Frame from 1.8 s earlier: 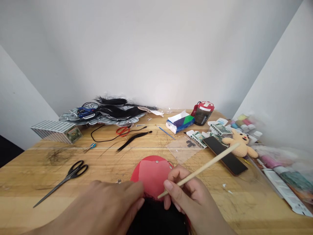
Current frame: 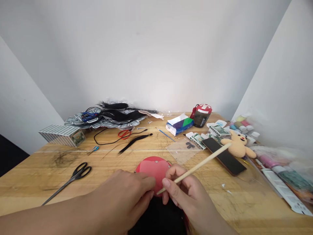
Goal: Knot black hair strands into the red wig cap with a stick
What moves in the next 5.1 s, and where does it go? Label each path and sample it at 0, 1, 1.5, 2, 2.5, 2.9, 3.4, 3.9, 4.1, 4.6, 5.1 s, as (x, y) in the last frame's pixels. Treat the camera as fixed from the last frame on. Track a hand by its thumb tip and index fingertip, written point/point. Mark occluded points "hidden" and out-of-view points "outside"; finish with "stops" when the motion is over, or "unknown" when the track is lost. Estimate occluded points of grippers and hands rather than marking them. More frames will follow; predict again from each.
long wooden hook stick: (194, 169) (194, 168) (193, 168) (194, 169) (204, 175) (207, 177) (197, 170) (194, 173) (201, 176) (202, 178) (194, 170)
thin lock of black hair: hidden hidden hidden hidden hidden hidden hidden (115, 201) (117, 199) (121, 195) hidden
left hand: (148, 190)/(154, 204) (137, 200)/(148, 209) (147, 230)/(148, 228) (136, 214)/(139, 231) (133, 201)/(131, 221) (135, 199)/(133, 221) (128, 190)/(128, 207) (120, 175)/(116, 191) (114, 175)/(110, 189) (108, 181)/(104, 201) (131, 205)/(120, 220)
right hand: (161, 176)/(166, 192) (162, 174)/(165, 192) (163, 174)/(165, 188) (164, 174)/(165, 188) (162, 185)/(163, 196) (162, 183)/(162, 196) (164, 176)/(168, 190) (159, 179)/(164, 193) (160, 181)/(159, 196) (158, 183)/(155, 200) (157, 182)/(158, 204)

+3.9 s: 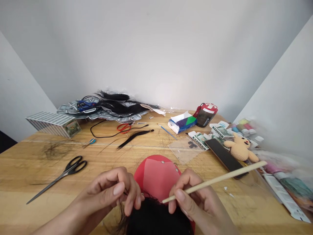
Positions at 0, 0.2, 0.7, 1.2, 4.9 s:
long wooden hook stick: (214, 181) (223, 186) (224, 189) (212, 178) hidden
thin lock of black hair: (121, 214) (124, 212) (128, 206) hidden (174, 163)
left hand: (126, 181)/(121, 199) (119, 180)/(114, 198) (112, 188)/(107, 212) (137, 214)/(123, 230) (175, 159)/(172, 175)
right hand: (173, 187)/(174, 200) (173, 188)/(169, 204) (171, 191)/(165, 209) (169, 189)/(167, 213) unknown

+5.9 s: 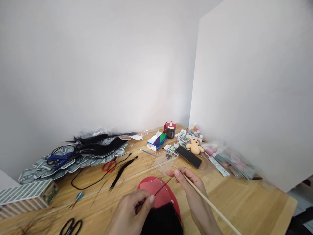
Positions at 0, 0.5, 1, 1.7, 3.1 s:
long wooden hook stick: (209, 203) (204, 203) (185, 212) (188, 218) (185, 209)
thin lock of black hair: (157, 192) (151, 191) (157, 198) (157, 195) (151, 203)
left hand: (154, 194)/(151, 213) (150, 192)/(145, 212) (159, 198)/(159, 208) (150, 181)/(152, 193) unknown
right hand: (174, 168)/(169, 172) (184, 172)/(182, 167) (165, 192)/(165, 204) (163, 196)/(160, 204) (172, 203)/(165, 202)

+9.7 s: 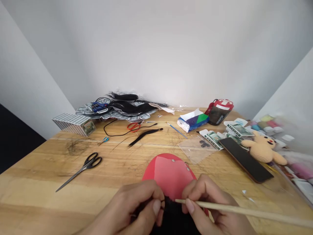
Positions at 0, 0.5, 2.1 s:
long wooden hook stick: (245, 211) (266, 203) (230, 185)
left hand: (160, 196)/(161, 219) (170, 197)/(164, 217) unknown
right hand: (187, 198)/(191, 213) (185, 200)/(191, 208) (183, 191)/(192, 197)

